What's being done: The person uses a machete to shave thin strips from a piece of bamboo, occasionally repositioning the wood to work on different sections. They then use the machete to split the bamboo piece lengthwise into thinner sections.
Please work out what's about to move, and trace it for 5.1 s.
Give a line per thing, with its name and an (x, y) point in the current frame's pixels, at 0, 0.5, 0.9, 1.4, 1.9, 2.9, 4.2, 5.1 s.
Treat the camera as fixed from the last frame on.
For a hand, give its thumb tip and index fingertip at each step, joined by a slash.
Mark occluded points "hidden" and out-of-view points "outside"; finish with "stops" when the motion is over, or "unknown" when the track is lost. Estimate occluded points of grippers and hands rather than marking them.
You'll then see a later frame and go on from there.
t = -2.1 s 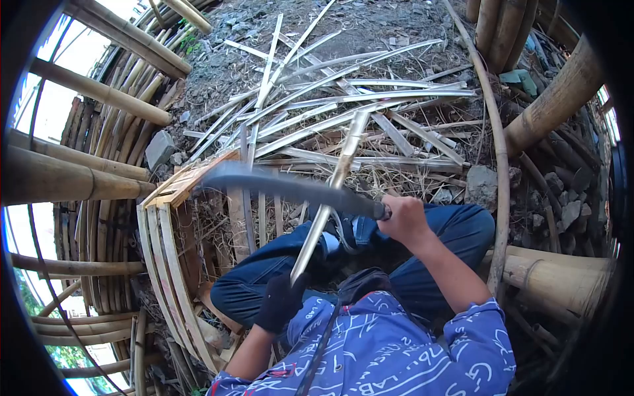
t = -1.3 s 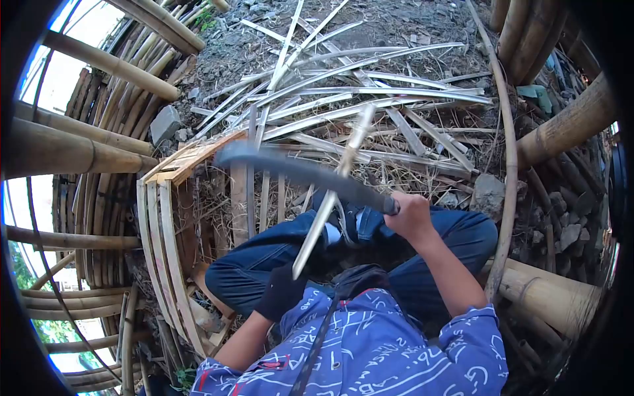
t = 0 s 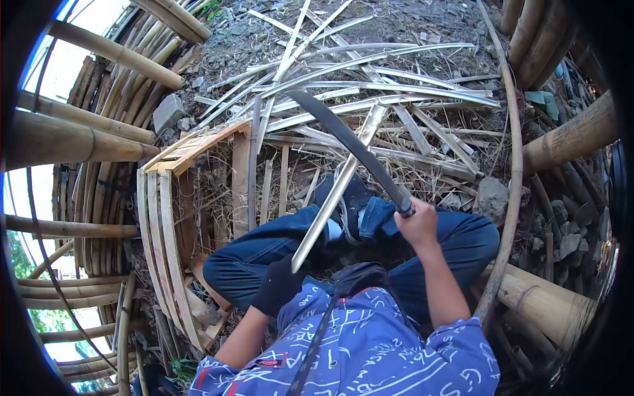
long steel machete: (357, 147) (373, 149) (417, 148) (364, 154) (417, 114) (424, 159) (485, 91) (378, 136)
split bamboo slat: (338, 188) (347, 190) (321, 184) (340, 177) (351, 195) (318, 181) (330, 193) (354, 188)
left hand: (306, 264)/(301, 263) (311, 266)/(303, 263) (294, 263)/(287, 259) (307, 263)/(305, 260) (317, 271)/(308, 272) (303, 268)/(292, 264) (307, 275)/(298, 279) (309, 266)/(312, 278)
right hand: (399, 207)/(405, 208) (401, 222)/(406, 225) (404, 213)/(408, 218) (394, 230)/(404, 234) (434, 188)/(439, 189) (406, 242)/(413, 246) (421, 172)/(420, 173) (411, 221)/(418, 216)

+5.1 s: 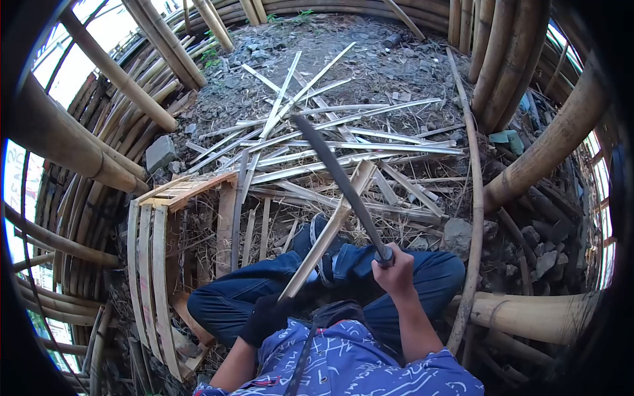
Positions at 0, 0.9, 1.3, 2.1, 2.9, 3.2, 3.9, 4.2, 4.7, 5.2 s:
long steel machete: (347, 188) (422, 179) (423, 164) (305, 236) (309, 249) (406, 179) (281, 247) (328, 203) (314, 219) (305, 245)
split bamboo slat: (327, 231) (307, 235) (320, 234) (335, 232) (349, 243) (319, 246) (348, 237) (341, 250) (333, 246) (332, 250)
left hand: (289, 295)/(292, 308) (275, 305)/(269, 307) (286, 301)/(278, 300) (310, 293)/(313, 295) (317, 302)/(321, 298) (301, 305)/(301, 305) (323, 290)/(326, 290) (322, 304)/(324, 298) (312, 296)/(315, 295) (308, 299)/(306, 308)
right hand: (376, 256)/(381, 251) (394, 248)/(402, 254) (380, 260)/(387, 258) (349, 287)/(357, 283) (374, 258)/(377, 256) (402, 242)/(410, 245) (340, 278)/(345, 276) (372, 241)/(376, 239) (369, 248)/(373, 246) (369, 251)/(374, 248)

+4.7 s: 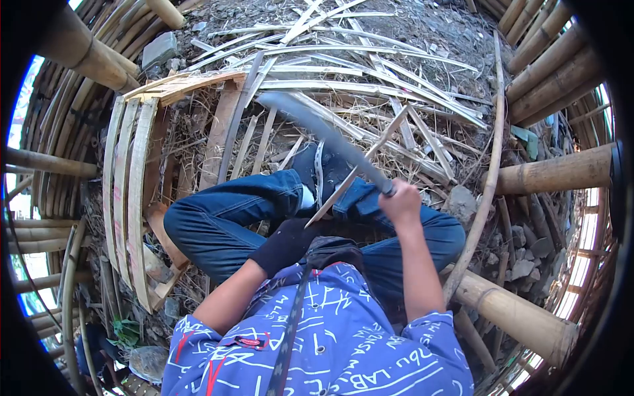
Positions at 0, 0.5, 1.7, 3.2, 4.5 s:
long steel machete: (332, 139) (317, 166) (386, 110) (385, 116) (399, 107)
split bamboo slat: (353, 174) (353, 179) (369, 184) (374, 188) (360, 188)
left hand: (317, 229)/(319, 227) (314, 231)/(306, 241) (320, 228)/(320, 227) (312, 235)/(315, 230) (302, 237)/(303, 233)
right hand: (386, 187)/(390, 187) (387, 191)/(393, 189) (417, 195)/(424, 198) (426, 178)/(428, 180) (442, 172)/(447, 174)

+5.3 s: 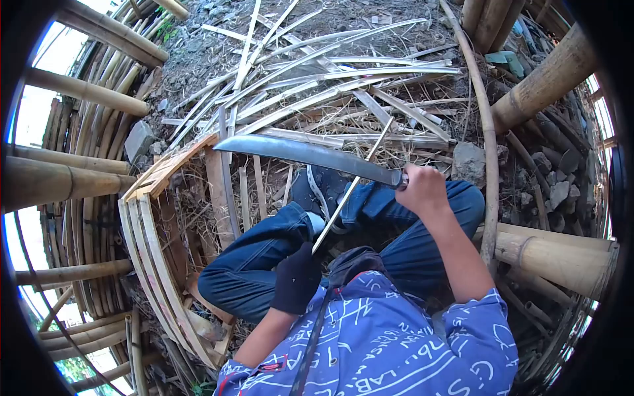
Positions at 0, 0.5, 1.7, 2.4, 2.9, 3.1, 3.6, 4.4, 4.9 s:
long steel machete: (317, 155) (320, 167) (341, 126) (337, 112) (303, 135) (318, 149) (340, 149) (332, 126) (329, 132)
split bamboo slat: (351, 189) (348, 193) (294, 186) (345, 176) (350, 184) (355, 186) (358, 197) (353, 191) (343, 188)
left hand: (315, 255)/(314, 251) (316, 256)/(315, 248) (287, 242)/(295, 260) (322, 238)/(330, 225) (328, 245)/(331, 235) (335, 246)/(324, 246) (339, 251)/(334, 246) (333, 242)/(323, 244) (332, 244)/(324, 245)
right hand: (402, 179)/(408, 176) (401, 174)/(406, 168) (368, 200)/(374, 202) (391, 190)/(399, 188) (395, 172)/(403, 169) (406, 164)/(413, 159) (416, 162)/(422, 158) (410, 161)/(414, 161) (407, 167)/(411, 168)

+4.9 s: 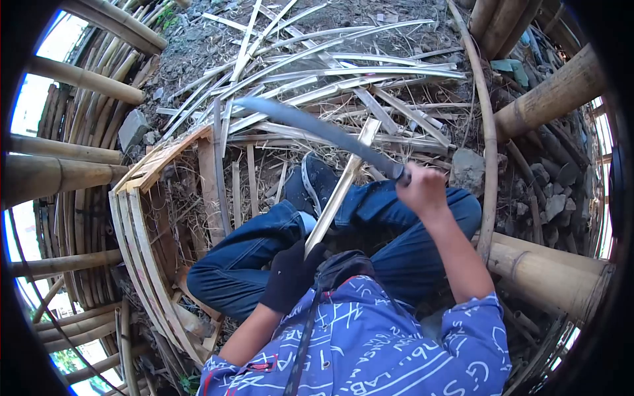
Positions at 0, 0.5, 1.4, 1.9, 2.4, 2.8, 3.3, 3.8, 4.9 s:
long steel machete: (327, 132) (334, 124) (336, 142) (378, 115) (410, 196) (327, 141) (332, 153) (395, 104) (357, 133)
split bamboo slat: (339, 192) (325, 186) (320, 189) (311, 172) (328, 173) (362, 195) (345, 205) (276, 200) (333, 214)
left hand: (325, 250)/(316, 250) (310, 247)/(313, 238) (299, 258)/(302, 250) (292, 242)/(289, 246) (305, 238)/(304, 240) (329, 255)/(327, 266) (313, 257)/(310, 273) (269, 261)/(265, 268) (304, 271)/(301, 276)
right hand: (406, 173)/(409, 174) (398, 180)/(406, 177) (399, 183)/(407, 182) (408, 184)/(418, 186) (388, 201)/(404, 208) (412, 182)/(420, 186) (409, 172)/(411, 170) (412, 186)/(424, 184) (426, 163)/(431, 160)

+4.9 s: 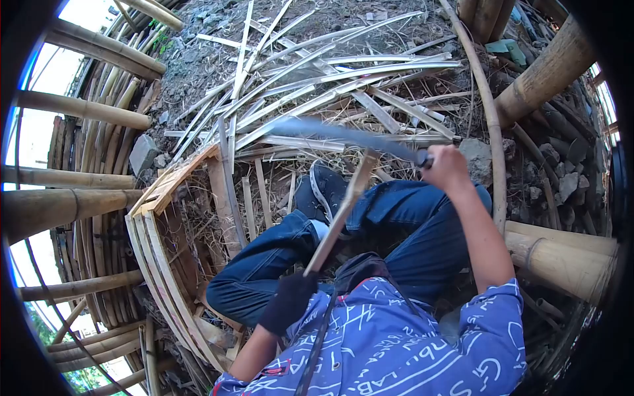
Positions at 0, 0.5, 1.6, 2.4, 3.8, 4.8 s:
long steel machete: (357, 138) (370, 125) (414, 107) (391, 127) (393, 123) (432, 115)
split bamboo slat: (339, 220) (293, 202) (333, 227) (260, 198) (150, 143) (236, 82)
left hand: (314, 278)/(312, 283) (290, 251)/(297, 277) (316, 276)/(318, 291) (263, 198)/(281, 222) unknown
right hand: (429, 159)/(433, 155) (385, 211)/(394, 201) (429, 163)/(433, 158) (362, 230)/(373, 222) (361, 197)/(367, 199) (394, 160)/(397, 168)

